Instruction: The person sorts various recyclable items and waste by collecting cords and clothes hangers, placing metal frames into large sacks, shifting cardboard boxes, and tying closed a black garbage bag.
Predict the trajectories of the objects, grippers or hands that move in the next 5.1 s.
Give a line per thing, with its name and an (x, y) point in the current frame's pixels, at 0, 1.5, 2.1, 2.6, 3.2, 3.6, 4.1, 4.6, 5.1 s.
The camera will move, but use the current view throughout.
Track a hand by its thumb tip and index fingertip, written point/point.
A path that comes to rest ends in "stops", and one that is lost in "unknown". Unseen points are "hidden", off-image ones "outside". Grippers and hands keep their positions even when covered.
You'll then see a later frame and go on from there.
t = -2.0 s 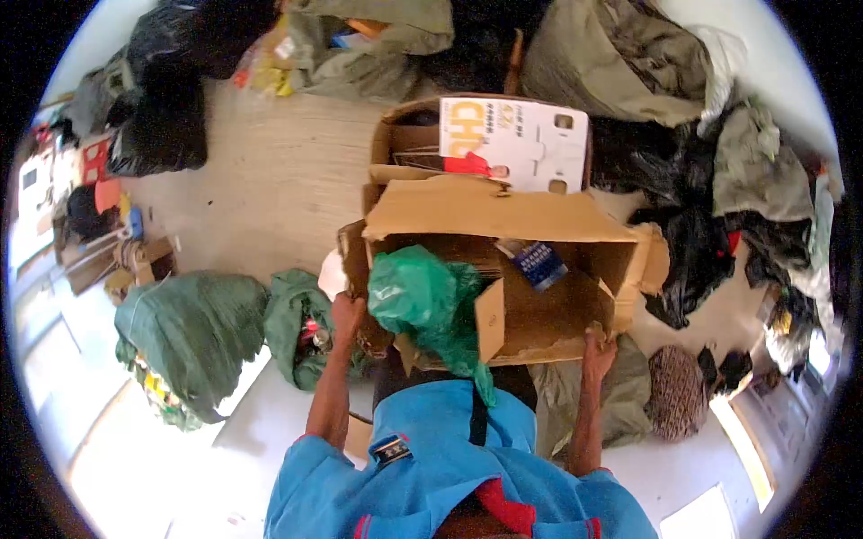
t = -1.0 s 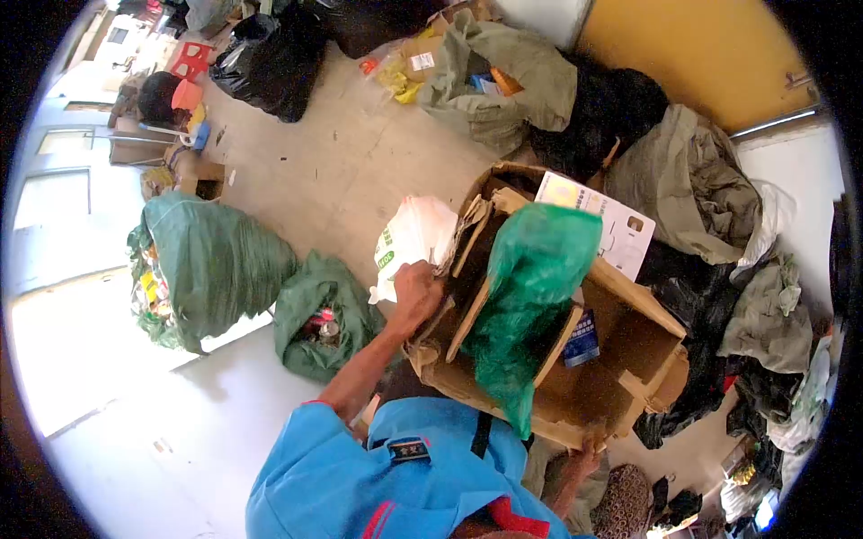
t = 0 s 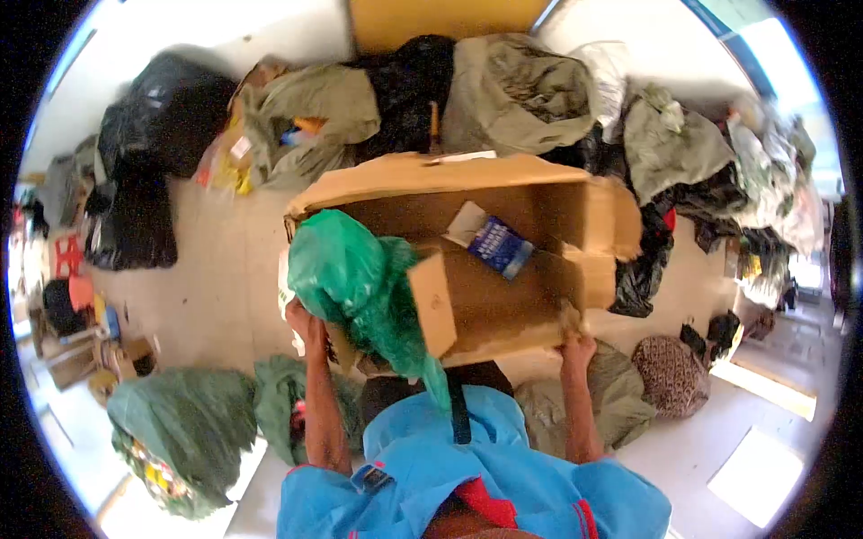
open brown cardboard box: (458, 263) (457, 226) (457, 226) (457, 226) (457, 226) (457, 226) (457, 226) (457, 226) hidden
white plastic shopping bag with green print: (286, 283) (282, 380) (270, 380) (290, 401) (294, 399) (278, 408) (223, 399) (182, 359) (139, 344)
left hand: (315, 290)/(312, 292) (217, 420)/(212, 400) (233, 437)/(217, 411) (255, 440)/(241, 421) (257, 472)/(243, 460) (240, 478)/(221, 465) (183, 452)/(170, 435) (141, 395)/(139, 388) (109, 375)/(109, 371)
right hand: (566, 323)/(567, 319) (347, 416)/(344, 391) (287, 412)/(271, 387) (280, 410)/(278, 403) (269, 383)/(271, 386) (250, 369)/(251, 381) (212, 364)/(212, 369) (175, 337)/(172, 335) (124, 308)/(124, 308)

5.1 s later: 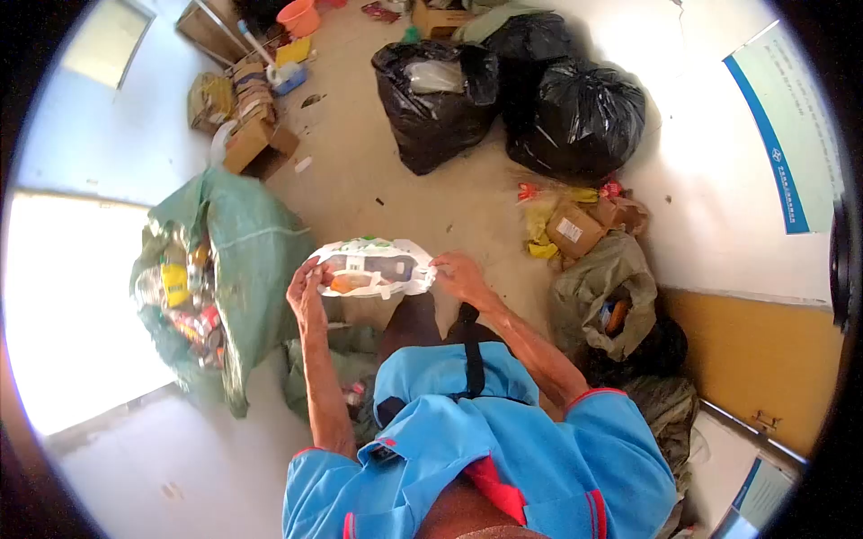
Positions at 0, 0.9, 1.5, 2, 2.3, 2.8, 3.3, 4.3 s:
white plastic shopping bag with green print: (374, 268) (331, 158) (327, 165) (337, 188) (335, 175) stops
black garbage bag of plastic containers: (434, 101) (434, 101) (434, 101) (434, 101) (434, 101) (434, 101) (438, 95) (435, 79)
left hand: (317, 268)/(318, 259) (300, 163)/(301, 161) (305, 181)/(306, 181) (326, 203)/(327, 206) (338, 154)/(341, 157) (419, 85)/(402, 94) (417, 97)/(409, 103) (358, 82)/(354, 89)
right hand: (439, 272)/(436, 266) (455, 156)/(455, 160) (482, 118)/(482, 126) (493, 111)/(475, 116) (481, 88)/(476, 98) (456, 35)/(482, 26) (455, 60)/(463, 45) (492, 7)/(495, 16)

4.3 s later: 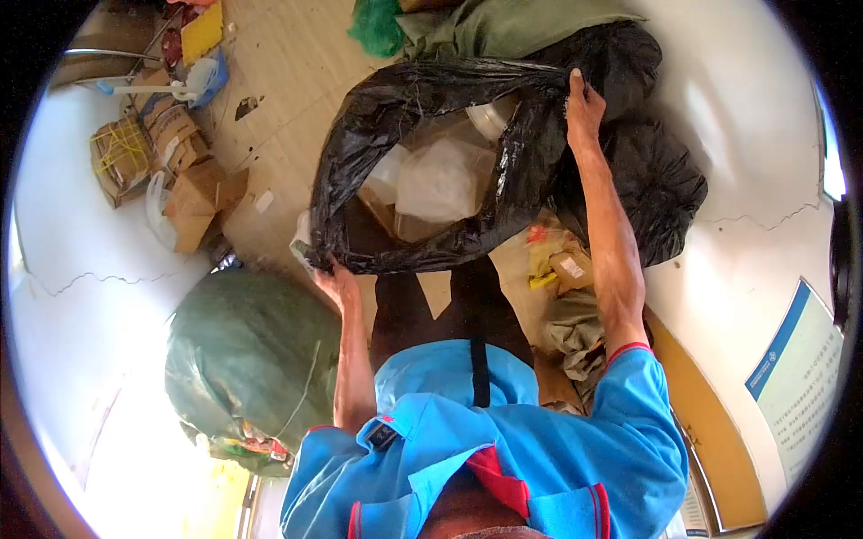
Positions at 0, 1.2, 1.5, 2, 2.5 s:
black garbage bag of plastic containers: (438, 164) (438, 200) (460, 187) (454, 169) (451, 165)
left hand: (328, 249)/(324, 248) (280, 243)/(290, 240) (262, 203)/(269, 194) (284, 158)/(288, 146) (294, 169)/(299, 150)
right hand: (575, 75)/(576, 101) (596, 161)/(580, 186) (664, 186)/(643, 201) (630, 179)/(613, 186) (582, 176)/(589, 190)

